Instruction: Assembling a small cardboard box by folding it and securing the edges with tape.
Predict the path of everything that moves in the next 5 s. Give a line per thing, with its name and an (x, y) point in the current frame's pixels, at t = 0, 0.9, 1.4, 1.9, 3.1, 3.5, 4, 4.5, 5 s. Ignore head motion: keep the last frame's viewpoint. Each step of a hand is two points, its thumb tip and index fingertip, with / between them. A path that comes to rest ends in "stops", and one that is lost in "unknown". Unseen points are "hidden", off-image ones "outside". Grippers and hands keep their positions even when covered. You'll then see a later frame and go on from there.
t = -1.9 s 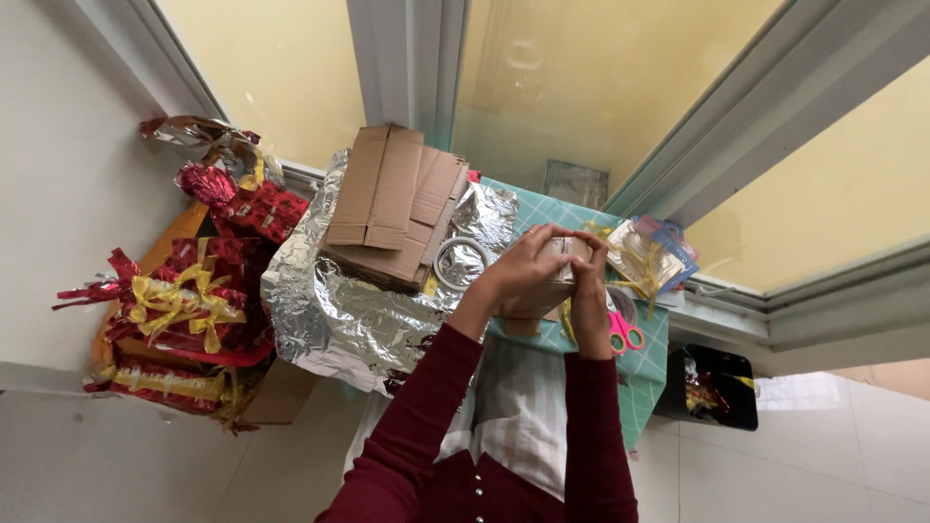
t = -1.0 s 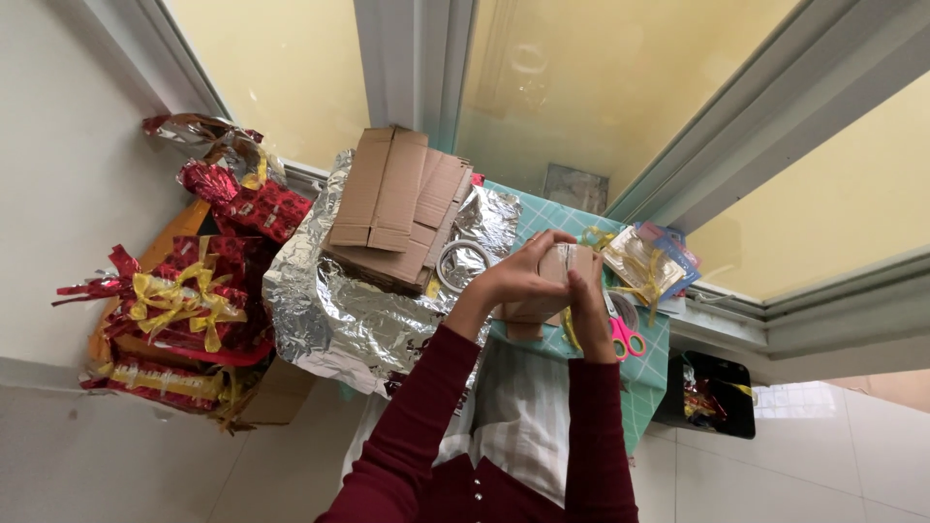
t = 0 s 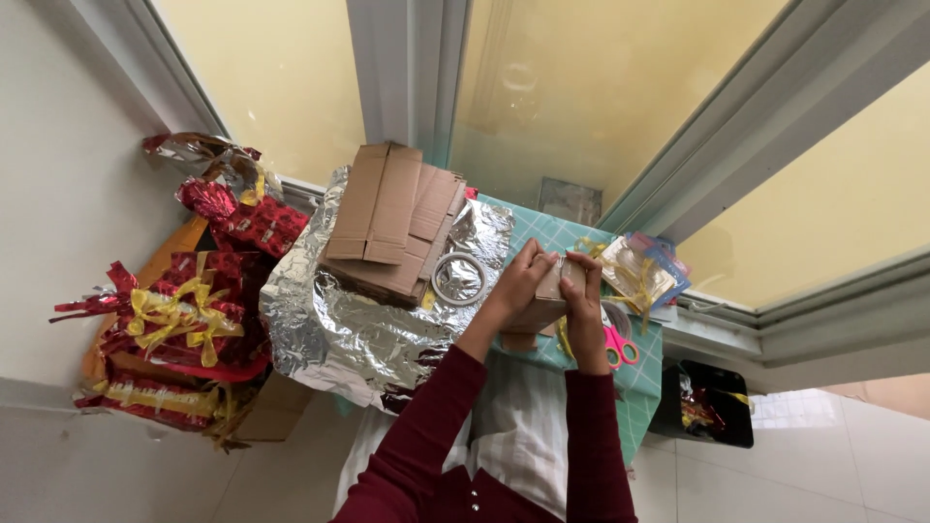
small brown cardboard box: (549, 295) (545, 291) (547, 290) (556, 327) (560, 286) (558, 287) (552, 287) (565, 293) (557, 288)
left hand: (562, 254)/(552, 266) (551, 244)/(545, 260) (562, 244)/(548, 262) (551, 279)/(542, 296) (560, 318)/(539, 260) (556, 319)/(539, 257) (545, 315)/(536, 254) (583, 319)/(577, 240) (564, 320)/(551, 250)
right hand: (568, 279)/(576, 254) (567, 272)/(574, 249) (582, 265)/(568, 251) (602, 287)/(547, 293) (536, 325)/(548, 286) (580, 263)/(565, 258) (555, 322)/(556, 242) (555, 319)/(568, 253) (560, 311)/(571, 250)

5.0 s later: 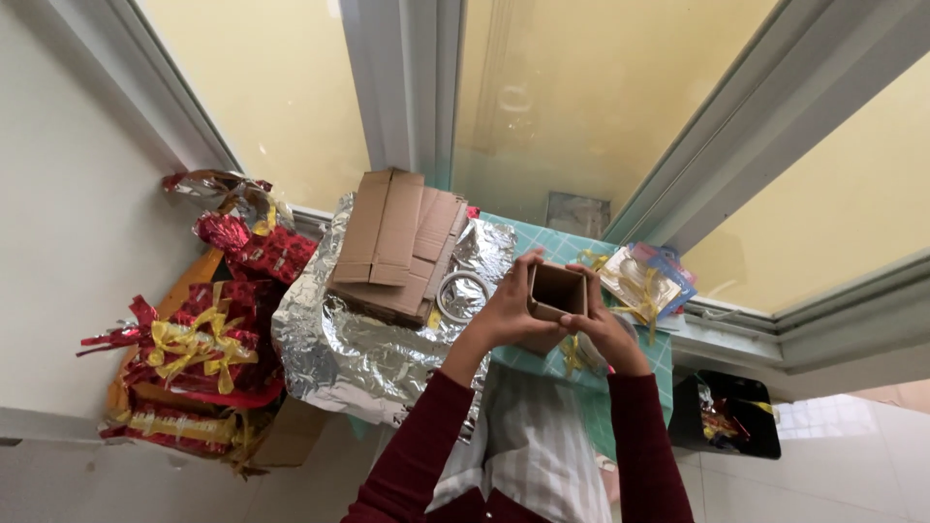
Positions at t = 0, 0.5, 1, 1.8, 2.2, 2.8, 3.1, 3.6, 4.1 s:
small brown cardboard box: (554, 301) (553, 300) (558, 302) (545, 301) (532, 300) (543, 299) stops
green sachet: hidden hidden hidden hidden hidden (620, 262) (640, 238) (570, 284) (568, 285)
left hand: (563, 332)/(546, 263) (564, 328)/(542, 258) (568, 328)/(545, 254) (527, 337)/(516, 283) (520, 340)/(515, 295) (529, 336)/(519, 287) (532, 336)/(514, 285) (533, 341)/(516, 286) (535, 338)/(523, 287)
right hand: (558, 324)/(566, 263) (559, 313)/(568, 259) (606, 299)/(601, 262) (606, 292)/(599, 293) (599, 290)/(598, 294) (629, 264)/(634, 259) (667, 242)/(677, 203) (572, 286)/(577, 258) (568, 291)/(580, 269)

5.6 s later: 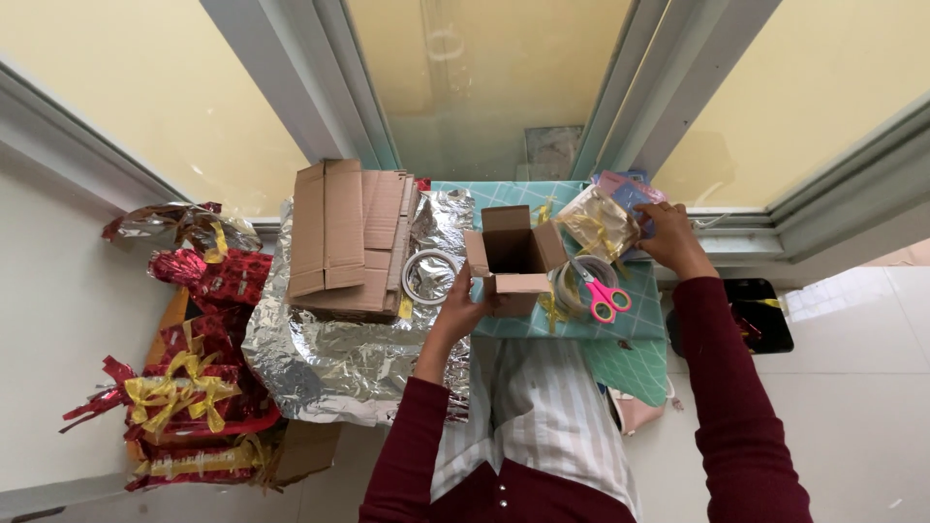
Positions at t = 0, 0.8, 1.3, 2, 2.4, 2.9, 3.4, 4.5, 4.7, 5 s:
small brown cardboard box: (513, 261) (512, 261) (518, 260) (511, 271) (516, 274) (514, 276) (512, 274) (512, 282) stops
yellow lip mask packet: hidden (618, 221) (667, 189) (560, 225) (519, 242) (544, 222) (554, 218) (546, 229) (552, 232) (558, 237)
right hand: (637, 248)/(634, 210) (656, 213)/(645, 205) (728, 181)/(720, 170) (594, 216)/(584, 164) (569, 227)/(545, 251) (595, 226)/(560, 243) (592, 227)/(568, 240) (575, 229)/(561, 187) (579, 233)/(565, 191) (587, 231)/(579, 199)

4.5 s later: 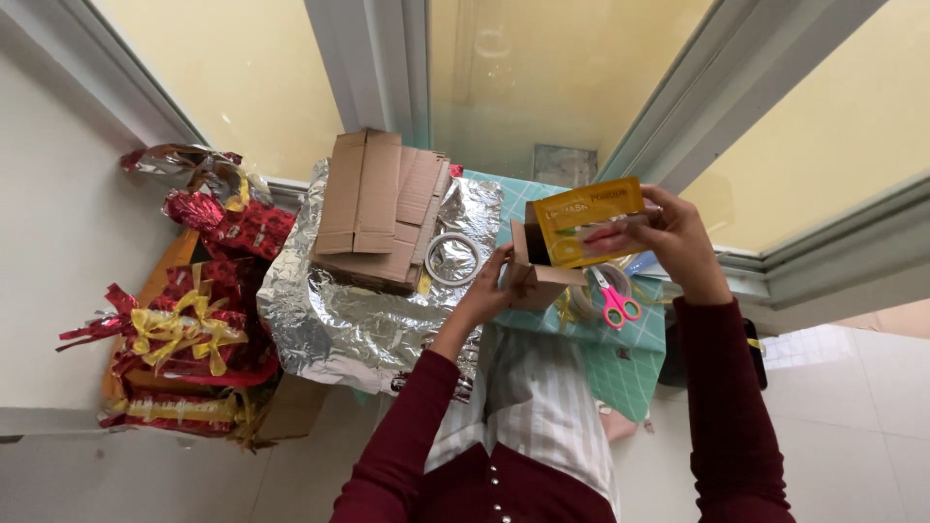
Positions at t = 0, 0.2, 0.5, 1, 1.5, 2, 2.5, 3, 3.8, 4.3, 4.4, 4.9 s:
yellow lip mask packet: (590, 224) (596, 227) (599, 233) (592, 243) (586, 248) (548, 237) (545, 241) hidden hidden hidden hidden hidden
left hand: (527, 299)/(523, 247) (528, 297)/(523, 245) (533, 298)/(525, 245) (532, 296)/(527, 244) (536, 298)/(532, 246) (533, 297)/(525, 248) (532, 295)/(522, 245) (528, 299)/(523, 248) (548, 283)/(519, 202) (548, 284)/(548, 226) (544, 274)/(548, 224) (534, 253)/(529, 208)
right hand: (619, 228)/(612, 187) (622, 232)/(617, 191) (628, 232)/(627, 200) (612, 243)/(595, 230) (625, 235)/(588, 236) (565, 239)/(544, 217) (565, 246)/(560, 241) (564, 254)/(557, 251) (548, 291)/(593, 211) (549, 289)/(551, 227) (552, 278)/(551, 227) (557, 247)/(554, 223)

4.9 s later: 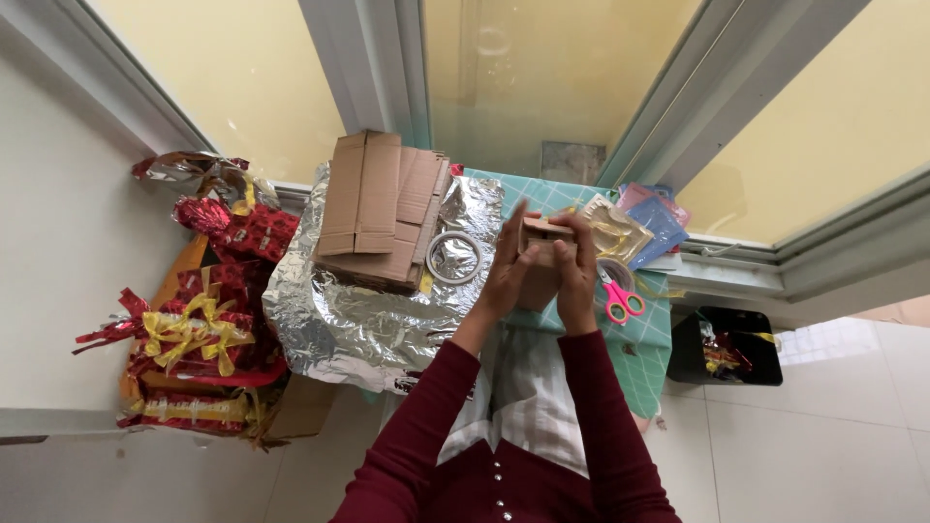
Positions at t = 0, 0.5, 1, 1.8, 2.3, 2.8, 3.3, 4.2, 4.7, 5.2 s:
left hand: (535, 247)/(528, 202) (530, 245)/(545, 234) (524, 247)/(544, 234) (523, 248)/(542, 234) (524, 250)/(541, 234) (523, 249)/(539, 234) (524, 248)/(541, 234) (524, 248)/(521, 219) (523, 248)/(519, 218) (524, 248)/(529, 214)
right hand: (556, 240)/(553, 216) (560, 242)/(546, 236) (564, 243)/(547, 239) (565, 246)/(547, 241) (566, 246)/(548, 242) (564, 246)/(547, 240) (566, 246)/(548, 241) (564, 248)/(552, 219) stops

